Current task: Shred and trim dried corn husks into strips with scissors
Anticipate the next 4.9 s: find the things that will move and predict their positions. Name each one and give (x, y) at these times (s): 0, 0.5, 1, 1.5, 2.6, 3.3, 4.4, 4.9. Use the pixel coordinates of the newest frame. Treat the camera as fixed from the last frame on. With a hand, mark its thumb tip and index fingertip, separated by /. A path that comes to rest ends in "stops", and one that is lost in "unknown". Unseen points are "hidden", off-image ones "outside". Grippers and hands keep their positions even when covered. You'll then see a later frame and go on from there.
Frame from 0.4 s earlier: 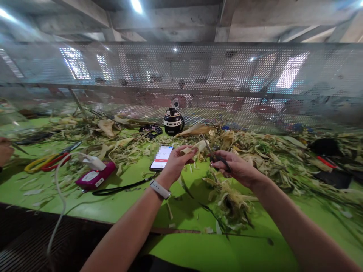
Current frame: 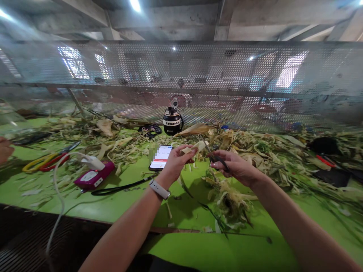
black-handled scissors: (214, 157) (231, 154) (229, 158) (226, 163) hidden hidden hidden hidden
pale corn husk strip: (197, 147) (196, 149) (202, 155) (212, 152) (195, 157) (197, 159) (195, 156) (196, 156)
left hand: (198, 151)/(194, 148) (199, 152)/(195, 151) (206, 159)/(203, 157) (202, 155)/(199, 156) (206, 158)/(204, 159) stops
right hand: (212, 165)/(208, 158) (228, 153)/(231, 155) (211, 156)/(210, 160) (224, 145)/(227, 147) (207, 162)/(206, 164) (207, 161)/(207, 161) (208, 160)/(210, 156) (208, 161)/(210, 154)

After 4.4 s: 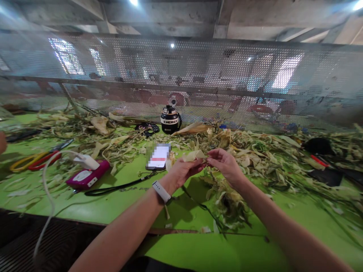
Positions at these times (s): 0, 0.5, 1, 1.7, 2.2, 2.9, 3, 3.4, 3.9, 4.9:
pale corn husk strip: (194, 156) (195, 155) (197, 153) (201, 154) (197, 152) (196, 153) (195, 153) (196, 155) (210, 157) (195, 156)
left hand: (203, 160)/(202, 158) (203, 160)/(202, 158) (202, 158)/(203, 160) (202, 162)/(201, 161) (203, 161)/(202, 160) (202, 160)/(201, 160) (201, 160)/(200, 160) (202, 159)/(202, 158) (207, 162)/(205, 161) (200, 156)/(195, 161)
right hand: (207, 159)/(208, 155) (207, 160)/(209, 154) (208, 160)/(209, 156) (207, 161)/(207, 158) (205, 162)/(206, 160) (208, 160)/(208, 163) (208, 161)/(207, 163) (206, 160)/(209, 156) (209, 161)/(211, 152) (260, 112)/(260, 114)

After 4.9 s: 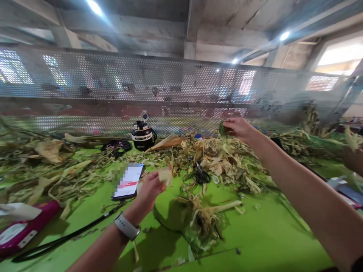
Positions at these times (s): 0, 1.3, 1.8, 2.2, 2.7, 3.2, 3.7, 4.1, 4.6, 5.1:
pale corn husk strip: (165, 176) (151, 181) (62, 144) (33, 110) (182, 177) (180, 177) (187, 184) (173, 169) (180, 171) (170, 171)
green corn stalk piece: (223, 129) (213, 116) hidden hidden hidden hidden hidden hidden hidden hidden
left hand: (170, 175)/(166, 181) (167, 158)/(174, 166) (99, 126)/(109, 138) (75, 117)/(78, 126) (172, 168)/(174, 173) (174, 168)/(183, 176) (186, 195)/(184, 194) (178, 173)/(176, 176) (182, 176)/(182, 176) (178, 177)/(178, 176)
right hand: (222, 124)/(223, 126) (227, 94)/(227, 94) (236, 143)/(240, 146) (210, 154)/(210, 153) (204, 171)/(199, 163) (180, 175)/(185, 178) (191, 168)/(193, 169) (181, 182)/(182, 176) (183, 179)/(187, 176) (184, 181)/(182, 175)

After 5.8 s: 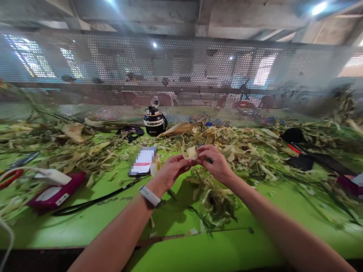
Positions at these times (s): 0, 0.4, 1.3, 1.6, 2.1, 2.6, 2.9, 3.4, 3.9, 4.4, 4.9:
pale corn husk strip: (191, 153) (187, 154) (193, 157) (191, 156) (196, 156) (192, 149) (194, 150) (200, 153) (190, 156) (189, 161) (190, 160)
left hand: (194, 161)/(193, 159) (195, 163)/(194, 159) (200, 164)/(197, 159) (198, 163)/(198, 161) (196, 165)/(193, 163) (192, 159)/(193, 158) (193, 159)/(192, 158) (196, 160)/(195, 160) (195, 159)/(195, 157) (202, 168)/(199, 168) (203, 172)/(199, 173)
right hand: (196, 160)/(196, 160) (196, 161)/(196, 162) (197, 157)/(201, 145) (197, 157)/(201, 149) (200, 156)/(203, 149) (198, 159)/(196, 158) (199, 157)/(198, 159) (198, 159)/(201, 149) (199, 158)/(200, 151) (196, 160)/(195, 162) (196, 160)/(194, 165)

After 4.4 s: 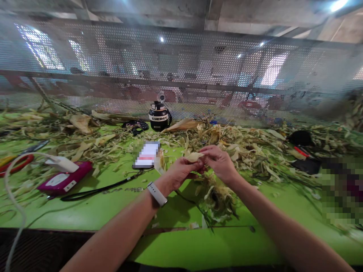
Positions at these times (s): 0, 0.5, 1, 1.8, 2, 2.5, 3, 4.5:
pale corn husk strip: (193, 157) (194, 157) (194, 155) (199, 149) (198, 149) (191, 151) (196, 157) (193, 152)
left hand: (206, 165)/(203, 165) (207, 169)/(203, 170) (208, 173)/(205, 172) (210, 167)/(206, 168) (208, 166)/(205, 168) (202, 157)/(202, 157) stops
right hand: (200, 157)/(199, 159) (200, 157)/(198, 161) (201, 155)/(200, 160) (203, 151)/(203, 155) (204, 150)/(203, 155) (203, 156)/(205, 163) (205, 156)/(208, 163) (204, 159)/(204, 148)

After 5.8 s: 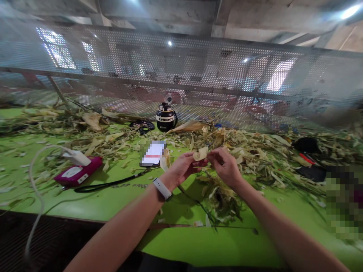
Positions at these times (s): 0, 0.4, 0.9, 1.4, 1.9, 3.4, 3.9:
right hand: (209, 156)/(209, 157) (210, 158)/(208, 150) (208, 158)/(207, 159) (209, 158)/(208, 152) stops

